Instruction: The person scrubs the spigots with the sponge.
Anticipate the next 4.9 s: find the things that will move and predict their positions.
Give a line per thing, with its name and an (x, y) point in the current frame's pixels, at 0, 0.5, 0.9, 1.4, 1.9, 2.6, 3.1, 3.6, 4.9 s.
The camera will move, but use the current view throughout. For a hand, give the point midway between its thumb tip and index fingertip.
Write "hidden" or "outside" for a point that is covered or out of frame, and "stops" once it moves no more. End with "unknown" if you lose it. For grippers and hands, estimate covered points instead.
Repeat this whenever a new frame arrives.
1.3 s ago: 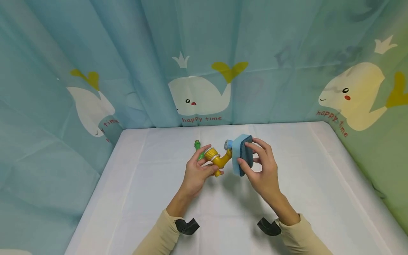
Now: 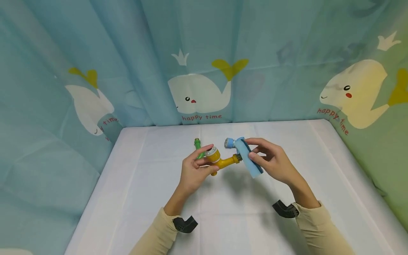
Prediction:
blue sponge: (249, 158) (249, 160) (248, 162) (246, 157) (236, 158) (239, 157) (238, 158) (236, 159) (299, 158)
yellow spigot: (221, 162) (218, 163) (217, 169) (222, 168) (217, 170) (218, 168) (218, 165) (218, 166) (254, 149)
left hand: (215, 157) (215, 157) (215, 156) (220, 159) (222, 162) (222, 160) (221, 162) (224, 165) (257, 150)
right hand: (246, 149) (247, 153) (247, 155) (245, 151) (232, 156) (235, 159) (233, 160) (232, 160) (299, 156)

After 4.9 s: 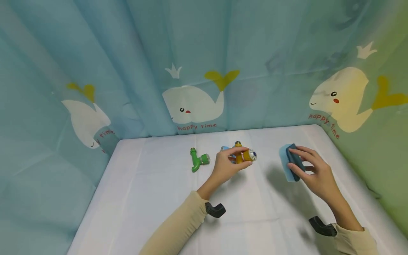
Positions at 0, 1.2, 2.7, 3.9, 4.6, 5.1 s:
blue sponge: (291, 162) (319, 178) (263, 165) (242, 171) (241, 171) (238, 169)
yellow spigot: (244, 155) (267, 159) stops
blue spigot: (226, 151) (226, 151) (232, 156) (230, 167) (225, 167) (223, 167)
left hand: (250, 156) (257, 149) (231, 161) (231, 166) (226, 166) (225, 166)
right hand: (291, 160) (321, 173) (264, 163) (241, 171) (239, 173) (234, 175)

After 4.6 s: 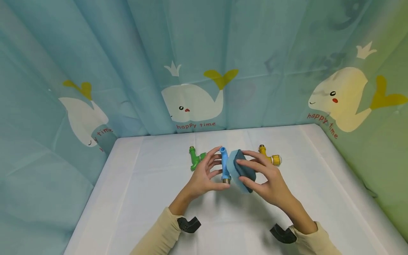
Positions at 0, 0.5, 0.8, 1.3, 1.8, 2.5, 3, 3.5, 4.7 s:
blue sponge: (241, 170) (238, 169) (237, 168) (238, 161) (238, 167) (238, 162) (232, 164) (234, 161) (232, 171)
blue spigot: (225, 166) (223, 167) (223, 168) (224, 170) (220, 168) (217, 162) (216, 162) (221, 169) (217, 167)
left hand: (226, 165) (224, 166) (224, 168) (224, 171) (220, 169) (215, 161) (216, 162) (220, 169) (220, 169)
right hand: (239, 173) (234, 174) (232, 176) (232, 167) (234, 165) (232, 164) (227, 168) (229, 165) (225, 167)

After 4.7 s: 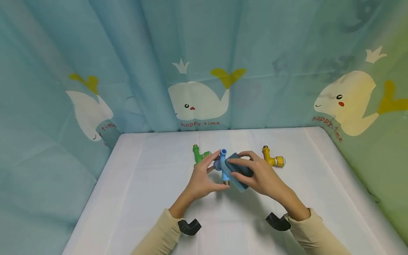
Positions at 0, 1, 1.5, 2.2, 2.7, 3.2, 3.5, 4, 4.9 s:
blue sponge: (237, 171) (237, 170) (236, 164) (239, 172) (237, 171) (242, 169) (236, 169) (239, 170) (246, 170)
left hand: (225, 168) (225, 168) (225, 168) (223, 167) (225, 169) (223, 167) (221, 167) (218, 165) (215, 159)
right hand: (230, 167) (231, 179) (227, 170) (232, 179) (231, 174) (235, 171) (233, 168) (235, 166) (245, 167)

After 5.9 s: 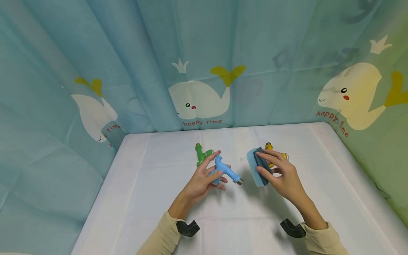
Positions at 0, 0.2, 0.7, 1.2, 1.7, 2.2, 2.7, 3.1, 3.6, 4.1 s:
blue sponge: (258, 166) (259, 167) (257, 167) (254, 167) (251, 170) (251, 169) (251, 168) (232, 167) (236, 165) (234, 170)
blue spigot: (224, 170) (223, 171) (221, 170) (221, 168) (218, 171) (221, 169) (219, 165) (218, 159) (218, 162) (213, 160)
left hand: (221, 163) (221, 163) (218, 162) (216, 161) (206, 160) (213, 160) (213, 159) (219, 160) (216, 161) (213, 159)
right hand: (258, 163) (259, 163) (256, 163) (254, 165) (250, 166) (250, 166) (250, 165) (228, 167) stops

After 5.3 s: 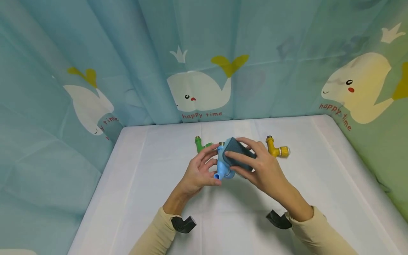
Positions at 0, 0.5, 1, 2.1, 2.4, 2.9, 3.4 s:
blue sponge: (238, 157) (239, 152) (243, 156) (237, 168) (237, 163) stops
blue spigot: (222, 165) (222, 166) (226, 177) (219, 158) (220, 161) (218, 158) (213, 152)
left hand: (219, 162) (220, 164) (225, 177) (219, 158) (222, 161) (219, 159) (209, 147)
right hand: (227, 163) (234, 151) (239, 148) (230, 169) (229, 172) (229, 168) (234, 160)

